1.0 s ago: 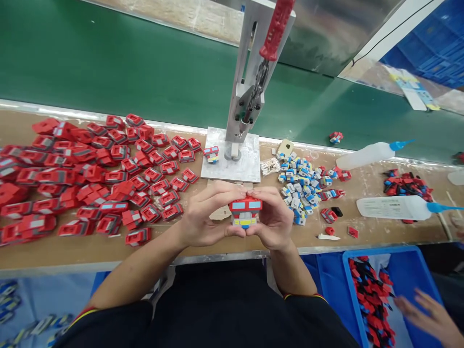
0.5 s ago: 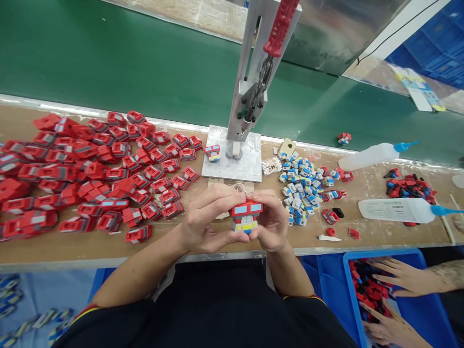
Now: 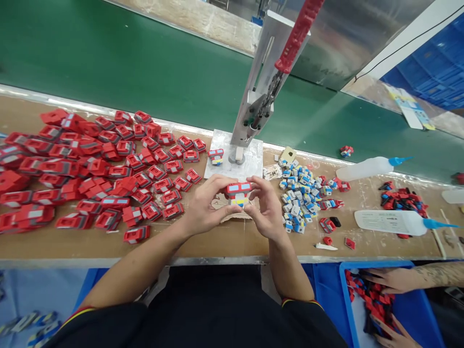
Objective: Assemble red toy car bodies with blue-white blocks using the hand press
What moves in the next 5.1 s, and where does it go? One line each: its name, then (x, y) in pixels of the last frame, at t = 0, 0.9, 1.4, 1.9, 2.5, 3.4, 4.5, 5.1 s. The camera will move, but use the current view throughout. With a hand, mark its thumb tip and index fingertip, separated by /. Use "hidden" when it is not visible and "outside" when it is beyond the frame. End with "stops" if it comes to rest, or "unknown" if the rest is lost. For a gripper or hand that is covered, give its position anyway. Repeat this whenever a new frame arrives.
red toy car body with blue-white block: (239, 193) (206, 192) (204, 193) (206, 191) (207, 178) (202, 180) (227, 140) (240, 144)
red hand press lever: (299, 36) (299, 36) (299, 36) (299, 36) (299, 36) (299, 36) (299, 36) (319, 15)
left hand: (242, 209)/(241, 184) (214, 211)/(207, 183) (213, 213)/(207, 185) (213, 210)/(206, 182) (213, 196)/(205, 170) (209, 194)/(202, 172) (229, 152)/(229, 137) (238, 153)/(240, 139)
right hand: (246, 205)/(251, 179) (240, 138)/(241, 141) (237, 138)/(248, 143) (239, 140)/(243, 144) (239, 141)/(243, 145) (241, 133)/(245, 140) (341, 58)/(344, 26) (309, 12)/outside

